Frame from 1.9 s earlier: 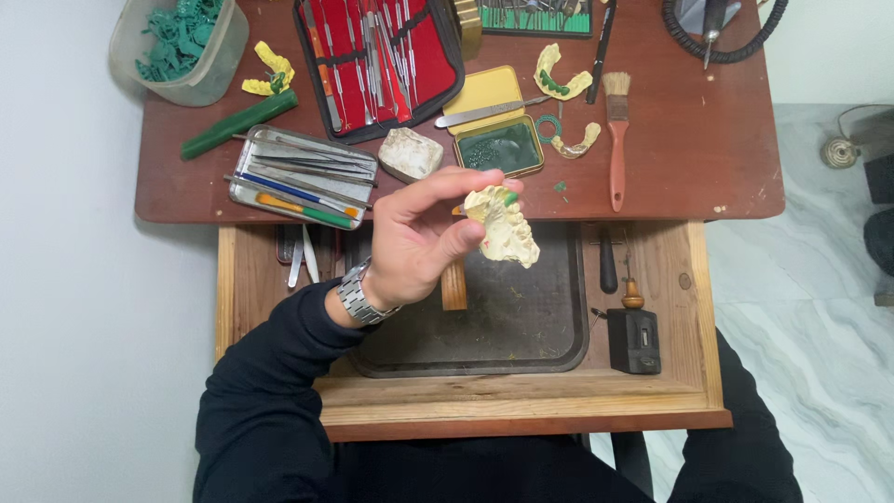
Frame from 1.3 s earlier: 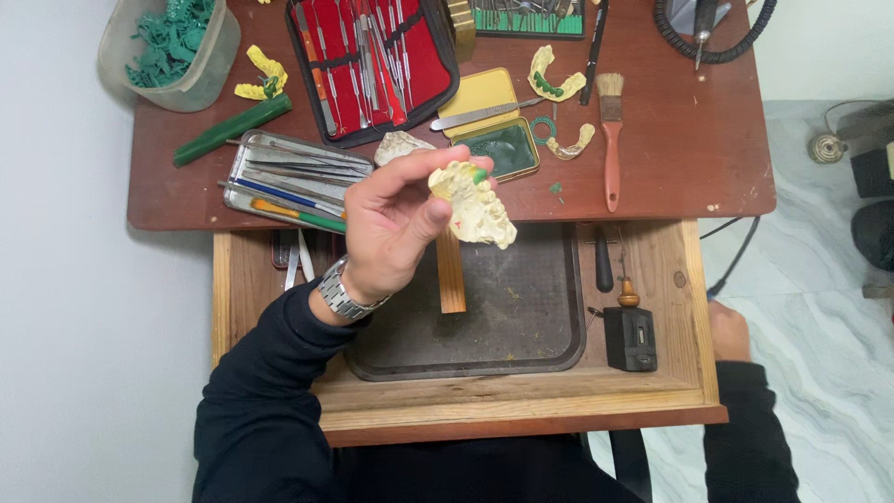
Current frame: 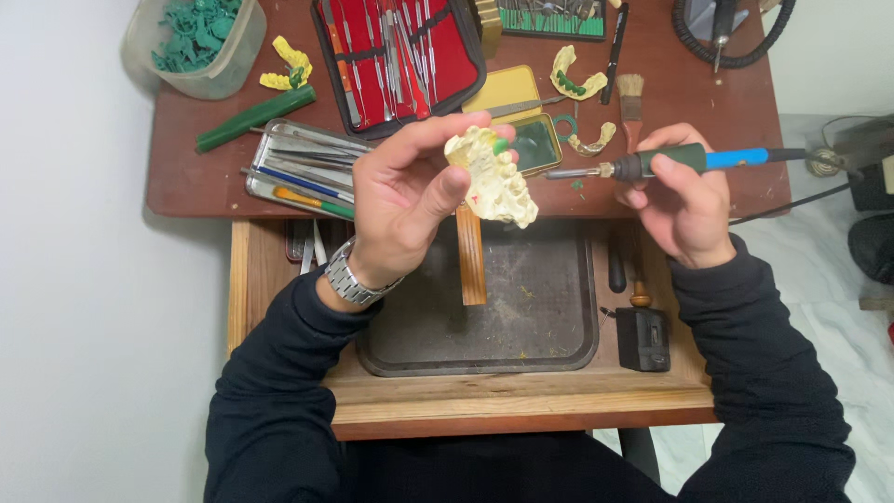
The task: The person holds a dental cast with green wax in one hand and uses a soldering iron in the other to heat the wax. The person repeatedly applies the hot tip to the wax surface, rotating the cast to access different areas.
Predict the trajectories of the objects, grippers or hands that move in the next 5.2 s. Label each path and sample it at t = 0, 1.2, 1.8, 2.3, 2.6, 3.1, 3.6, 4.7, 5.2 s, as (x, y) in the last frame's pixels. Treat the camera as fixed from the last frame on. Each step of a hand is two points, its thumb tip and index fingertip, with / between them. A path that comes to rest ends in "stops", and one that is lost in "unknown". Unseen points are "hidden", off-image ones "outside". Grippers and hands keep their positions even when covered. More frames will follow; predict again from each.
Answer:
pale yellow dental cast with green wax: (492, 176) (481, 249) stops
blue and green soldering iron: (673, 162) (657, 180) (635, 196) (634, 194) (603, 201) (601, 198) (602, 200) (616, 209) (622, 222)
left hand: (466, 177)/(481, 120) (476, 269)/(474, 230) (596, 174)/(600, 196) (600, 207)/(591, 193) (572, 173)/(578, 180) (574, 169)/(583, 172) (581, 203)/(593, 172) (573, 175)/(608, 178) (611, 183)/(614, 208)
right hand: (653, 161)/(650, 154) (643, 182)/(624, 163) (609, 199)/(621, 183) (655, 178)/(665, 186) (623, 196)/(639, 192) (626, 202)/(637, 192) (616, 206)/(626, 195) (588, 213)/(613, 201) (580, 214)/(607, 231)

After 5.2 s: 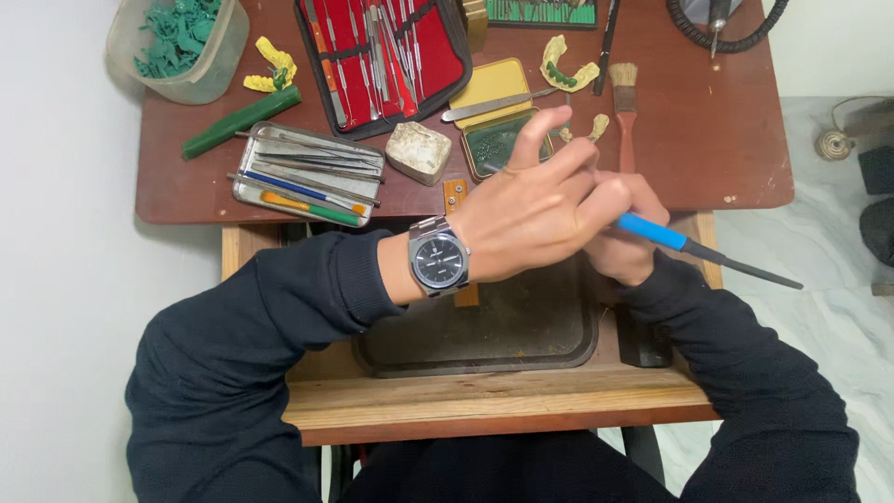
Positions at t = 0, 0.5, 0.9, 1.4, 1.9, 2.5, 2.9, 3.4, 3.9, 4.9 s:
pale yellow dental cast with green wax: (464, 248) (464, 248) (464, 248) (464, 248) (472, 246) (467, 238) (449, 211) (462, 222) (466, 227) (470, 234)
blue and green soldering iron: (603, 215) (609, 225) (618, 228) (610, 226) (622, 168) (607, 153) (608, 148) (608, 149) (615, 151) (599, 144)
left hand: (589, 178)/(594, 203) (604, 247)/(597, 264) (608, 244)/(610, 267) (603, 239)/(600, 247) (428, 272)/(458, 243) (443, 245)/(459, 224) (449, 213)/(460, 174) (465, 240)/(470, 187) (463, 247)/(467, 189) (471, 257)/(478, 202)
right hand: (561, 209)/(591, 224) (592, 228)/(611, 199) (609, 227)/(622, 209) (586, 238)/(613, 206) (583, 171)/(600, 148) (570, 154)/(579, 135) (574, 143)/(580, 133) (578, 142)/(584, 133) (584, 145)/(593, 139) (559, 138)/(570, 131)

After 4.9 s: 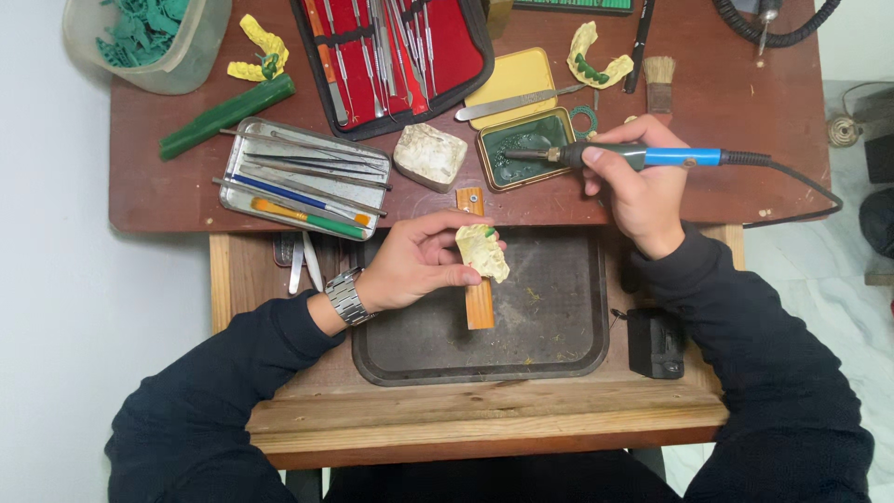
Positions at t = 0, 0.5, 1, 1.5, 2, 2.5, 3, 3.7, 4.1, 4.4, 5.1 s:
left hand: (485, 282)/(493, 220) (475, 262)/(483, 208) (465, 249)/(483, 212) (477, 276)/(492, 226) (475, 267)/(486, 214) (470, 262)/(478, 212) (477, 273)/(489, 218) (473, 260)/(488, 211) (468, 254)/(480, 199) (472, 253)/(481, 194) (463, 245)/(469, 182)

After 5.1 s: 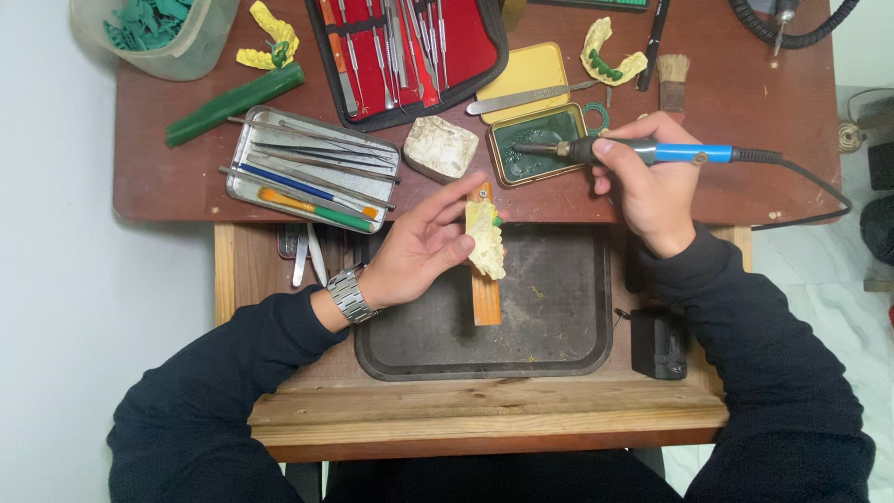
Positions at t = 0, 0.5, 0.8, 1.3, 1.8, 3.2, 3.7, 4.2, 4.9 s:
blue and green soldering iron: (638, 151) (640, 152) (652, 165) (641, 192) (634, 196) stops
right hand: (595, 139)/(606, 135) (596, 140)/(609, 137) (619, 157)/(625, 144) (608, 209)/(612, 179) (598, 214)/(602, 186) stops

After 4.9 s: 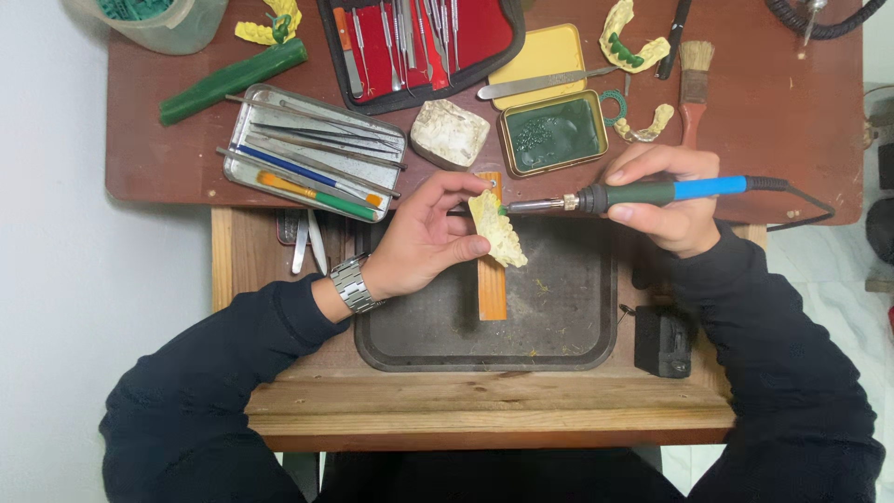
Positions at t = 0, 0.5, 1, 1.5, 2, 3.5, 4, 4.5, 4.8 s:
blue and green soldering iron: (647, 193) (648, 193) (651, 193) (649, 195) (659, 188) (656, 156) stops
left hand: (486, 243)/(485, 182) (487, 247)/(484, 183) (495, 262)/(488, 195) (496, 264)/(490, 199) (499, 268)/(492, 203) (484, 231)/(484, 173) (470, 222)/(481, 185) (461, 212)/(492, 185) (466, 216)/(501, 193)
right hand: (607, 208)/(612, 182) (608, 208)/(614, 179) (616, 210)/(620, 179) (612, 213)/(617, 185) (625, 203)/(629, 174) (613, 144)/(628, 138) stops

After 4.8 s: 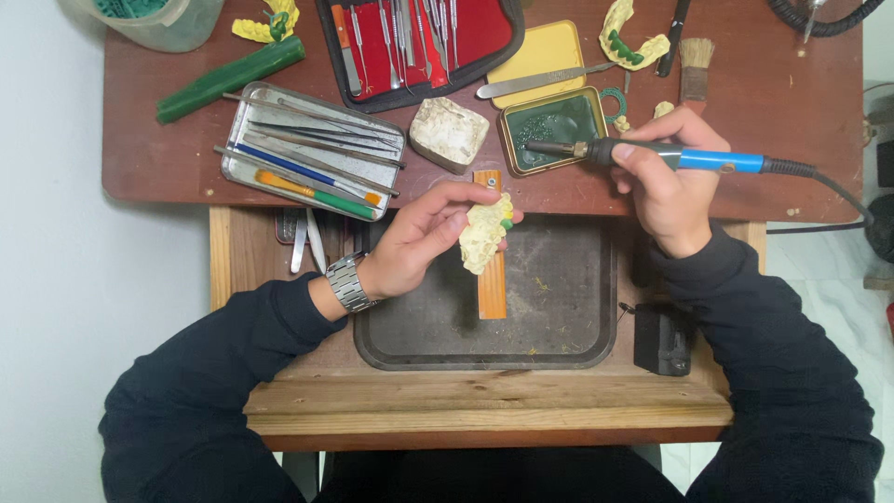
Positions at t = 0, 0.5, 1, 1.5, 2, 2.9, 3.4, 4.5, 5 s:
pale yellow dental cast with green wax: (485, 233) (491, 227) (494, 223) (493, 217) (494, 211) (478, 215) stops
blue and green soldering iron: (658, 156) (657, 156) (659, 156) (681, 164) (662, 194) (640, 207) stops
left hand: (465, 214)/(501, 191) (472, 227)/(496, 193) (486, 264)/(498, 188) (480, 261)/(496, 194) (460, 228)/(492, 193) (492, 239)/(467, 199) (491, 240)/(463, 201) (492, 240)/(458, 203) (491, 239)/(457, 204)
right hand: (616, 142)/(632, 136) (615, 143)/(629, 137) (616, 143)/(630, 137) (652, 160)/(657, 150) (633, 210)/(632, 183) (605, 224)/(610, 196) (596, 223)/(604, 196) stops

